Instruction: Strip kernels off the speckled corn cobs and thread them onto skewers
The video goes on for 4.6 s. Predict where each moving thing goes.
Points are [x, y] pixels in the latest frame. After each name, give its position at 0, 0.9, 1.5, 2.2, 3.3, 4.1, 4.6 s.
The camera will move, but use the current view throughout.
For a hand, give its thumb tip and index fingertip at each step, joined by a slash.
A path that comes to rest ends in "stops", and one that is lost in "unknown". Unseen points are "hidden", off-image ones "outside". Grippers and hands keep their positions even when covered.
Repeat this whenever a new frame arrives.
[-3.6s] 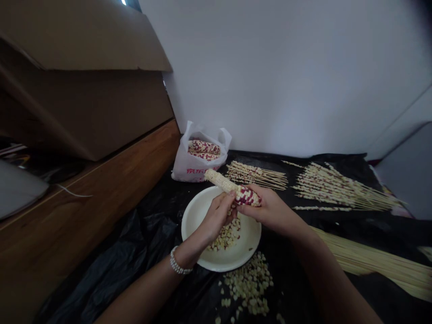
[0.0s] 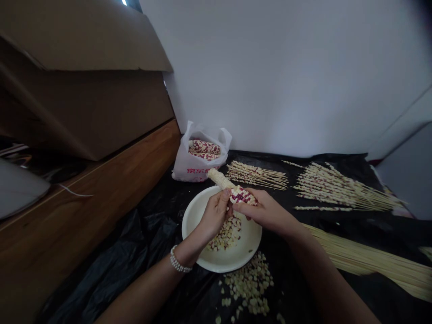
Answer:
left hand: [231, 188]/[232, 209] [233, 200]/[231, 209] [232, 188]/[230, 207] [232, 196]/[231, 203] [235, 188]/[233, 197] [234, 193]/[231, 204] [230, 200]/[227, 204]
right hand: [235, 207]/[236, 206] [235, 205]/[241, 205] [233, 210]/[237, 209] [235, 211]/[237, 196] [234, 207]/[236, 203] [236, 207]/[236, 195] [232, 210]/[235, 192]

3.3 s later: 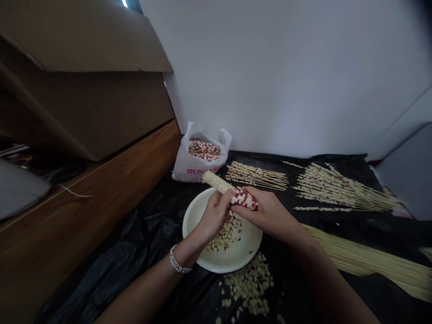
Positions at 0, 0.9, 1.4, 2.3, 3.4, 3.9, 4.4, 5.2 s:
left hand: [235, 188]/[233, 198] [234, 193]/[231, 204] [230, 200]/[227, 205] [228, 203]/[227, 204] [234, 200]/[228, 200] [236, 190]/[234, 195] [230, 182]/[231, 194] [234, 188]/[230, 197]
right hand: [234, 207]/[236, 204] [236, 207]/[236, 196] [232, 211]/[235, 192] [234, 210]/[235, 187] [231, 211]/[233, 190] [235, 199]/[235, 194] [232, 201]/[232, 191] [235, 204]/[234, 191]

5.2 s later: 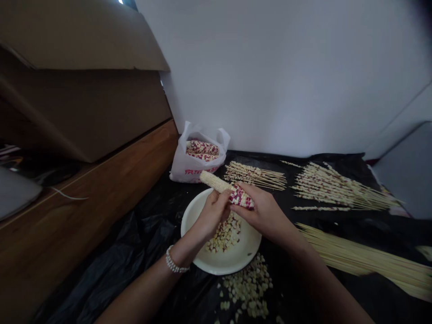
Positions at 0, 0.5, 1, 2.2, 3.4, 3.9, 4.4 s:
right hand: [233, 206]/[232, 192] [235, 204]/[232, 183] [233, 207]/[230, 184] [233, 209]/[232, 196] [232, 208]/[231, 193] [231, 208]/[232, 197] [234, 206]/[235, 199]

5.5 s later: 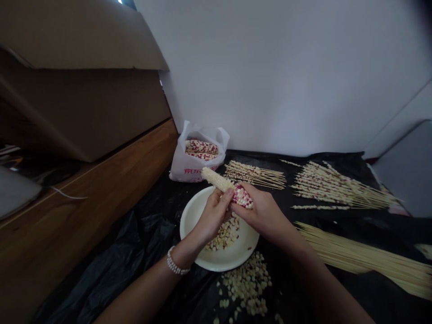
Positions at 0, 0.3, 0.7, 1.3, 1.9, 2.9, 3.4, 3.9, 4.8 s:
right hand: [234, 204]/[233, 196] [231, 205]/[230, 194] [233, 204]/[233, 195] [233, 205]/[231, 196] [235, 206]/[231, 186] [234, 207]/[228, 186] [233, 207]/[230, 184] [230, 205]/[232, 199] [232, 206]/[234, 202]

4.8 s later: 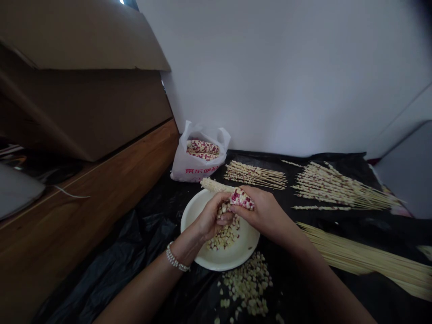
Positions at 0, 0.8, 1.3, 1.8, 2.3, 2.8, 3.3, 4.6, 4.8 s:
left hand: [232, 195]/[229, 204] [232, 185]/[231, 205] [233, 189]/[229, 206] [234, 188]/[231, 204] [234, 199]/[229, 207] [229, 202]/[229, 208] [231, 197]/[230, 203] [234, 186]/[229, 200] [236, 187]/[232, 199]
right hand: [233, 206]/[235, 202] [234, 205]/[238, 204] [233, 206]/[235, 202] [233, 206]/[235, 201] [235, 207]/[233, 192] [234, 204]/[233, 191] [235, 206]/[231, 187] [235, 203]/[232, 181] [235, 206]/[231, 189]

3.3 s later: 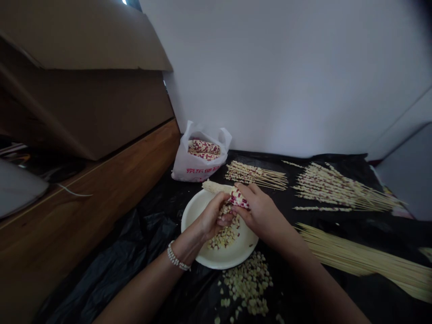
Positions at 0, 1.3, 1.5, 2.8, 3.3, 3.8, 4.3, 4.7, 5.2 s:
left hand: [232, 197]/[231, 203] [235, 186]/[230, 200] [238, 187]/[233, 198] [235, 187]/[230, 200] [235, 191]/[231, 201] [232, 196]/[229, 201] [232, 204]/[229, 204] [235, 187]/[231, 200] unknown

